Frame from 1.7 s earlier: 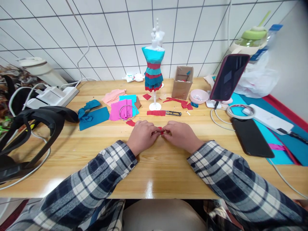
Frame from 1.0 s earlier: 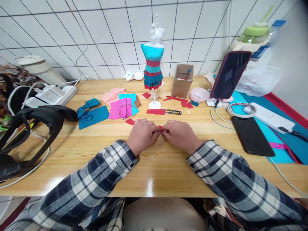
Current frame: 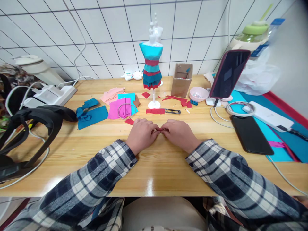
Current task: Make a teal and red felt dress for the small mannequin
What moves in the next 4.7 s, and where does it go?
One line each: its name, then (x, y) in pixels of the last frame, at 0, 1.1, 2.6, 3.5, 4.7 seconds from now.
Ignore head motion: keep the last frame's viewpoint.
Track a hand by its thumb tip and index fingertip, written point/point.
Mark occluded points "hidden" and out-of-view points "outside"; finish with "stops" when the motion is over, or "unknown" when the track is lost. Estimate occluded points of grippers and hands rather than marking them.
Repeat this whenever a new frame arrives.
small red felt piece: (161, 130) (161, 130) (158, 128) (155, 119) (161, 123)
left hand: (159, 131)/(158, 132) (160, 131)/(159, 130) (155, 128)/(155, 129) (156, 121)/(153, 124) (160, 125)/(158, 127)
right hand: (162, 130)/(162, 131) (163, 130)/(163, 131) (182, 114)/(181, 113) (163, 123)/(161, 126) (160, 124)/(161, 126)

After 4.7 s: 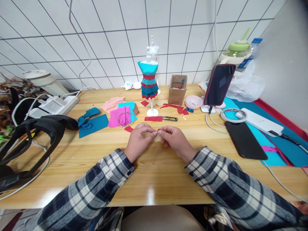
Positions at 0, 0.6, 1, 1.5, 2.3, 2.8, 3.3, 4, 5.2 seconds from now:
small red felt piece: (158, 131) (155, 130) (161, 144) (159, 143) (158, 136) (159, 144) (157, 139) (157, 133) (157, 139)
left hand: (157, 132)/(156, 135) (155, 131)/(155, 132) (156, 143)/(161, 144) (156, 143)/(157, 143) (155, 135)/(156, 136) (154, 143)/(159, 143) (156, 139)/(155, 141) (157, 134)/(156, 137) (158, 138)/(158, 140)
right hand: (157, 132)/(159, 134) (159, 133)/(159, 129) (162, 141)/(160, 142) (162, 141)/(161, 141) (158, 136)/(157, 137) (162, 140)/(160, 143) (159, 139)/(161, 140) (158, 136)/(156, 133) (158, 139)/(156, 137)

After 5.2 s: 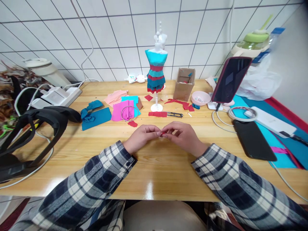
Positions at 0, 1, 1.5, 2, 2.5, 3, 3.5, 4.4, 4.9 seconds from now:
small red felt piece: (162, 134) (163, 132) (163, 132) (163, 131) (160, 129) (157, 125) (158, 125) (160, 127) (162, 124)
black thread snips: (174, 114) (174, 114) (174, 114) (174, 114) (182, 120) (162, 128) (161, 130) (162, 129) (172, 130)
left hand: (163, 134)/(163, 136) (163, 132)/(162, 132) (163, 133)/(162, 132) (163, 132)/(163, 132) (161, 130)/(159, 131) (158, 126)/(157, 127) (160, 126)/(158, 128) (161, 128)/(160, 129) (161, 130)/(164, 125)
right hand: (163, 134)/(161, 132) (164, 132)/(164, 130) (165, 132)/(164, 132) (168, 127)/(165, 121) (183, 123)/(181, 120) (166, 127)/(161, 133) (163, 130)/(161, 137) (164, 129)/(166, 136) (165, 126)/(164, 131)

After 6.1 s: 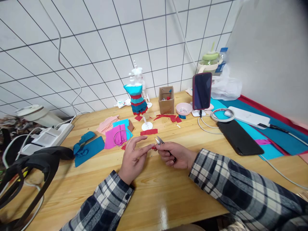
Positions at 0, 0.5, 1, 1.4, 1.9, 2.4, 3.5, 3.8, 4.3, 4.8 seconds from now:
small red felt piece: (154, 148) (155, 148) (154, 150) (147, 144) (151, 149) (151, 148) (147, 144) (152, 148) stops
black thread snips: (164, 146) (162, 142) (159, 147) (150, 148) (150, 151) (150, 150) (161, 144) (155, 146) stops
left hand: (145, 150)/(154, 145) (143, 148)/(151, 142) (154, 151)/(154, 152) (148, 146)/(148, 147) (152, 149)/(151, 151) (152, 150)/(151, 150) (147, 145)/(154, 148) (152, 149)/(156, 157) (154, 151)/(157, 158) (153, 150)/(155, 149)
right hand: (156, 146)/(155, 151) (155, 145)/(157, 147) (155, 150)/(157, 151) (155, 148)/(155, 152) (153, 152)/(155, 155) (153, 151)/(155, 155) (160, 144)/(157, 137) (155, 148)/(153, 147) (155, 150)/(155, 151) (156, 151)/(156, 152)

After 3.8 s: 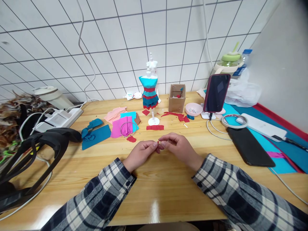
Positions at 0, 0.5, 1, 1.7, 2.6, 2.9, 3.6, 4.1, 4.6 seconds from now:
left hand: (159, 143)/(161, 152) (161, 145)/(161, 153) (160, 145)/(160, 144) (160, 145)/(159, 146) (159, 143)/(158, 143) (160, 146)/(159, 148) (160, 145)/(159, 149) (160, 147)/(159, 148) (160, 146)/(160, 145)
right hand: (161, 143)/(159, 142) (161, 145)/(161, 146) (162, 146)/(162, 147) (161, 145)/(161, 147) (161, 144)/(162, 145) (162, 144)/(162, 145) (160, 145)/(159, 142) (161, 146)/(161, 148) (162, 146)/(162, 147)

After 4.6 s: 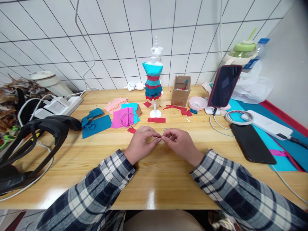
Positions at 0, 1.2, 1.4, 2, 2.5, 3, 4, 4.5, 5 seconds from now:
black thread snips: (166, 130) (162, 135) (162, 136) (162, 136) (162, 136) (162, 136) hidden hidden hidden
left hand: (161, 138)/(161, 138) (157, 133)/(156, 136) (158, 134)/(157, 136) (159, 136)/(159, 138) (160, 136)/(159, 138) (160, 135)/(159, 137) (162, 137)/(164, 139) (162, 138)/(161, 131) (161, 138)/(160, 138)
right hand: (163, 138)/(163, 139) (163, 137)/(164, 142) (163, 138)/(165, 143) (161, 139)/(165, 143) (161, 138)/(166, 145) (162, 136)/(167, 144) (162, 137)/(162, 136) (163, 139)/(162, 136) (162, 139)/(160, 138)

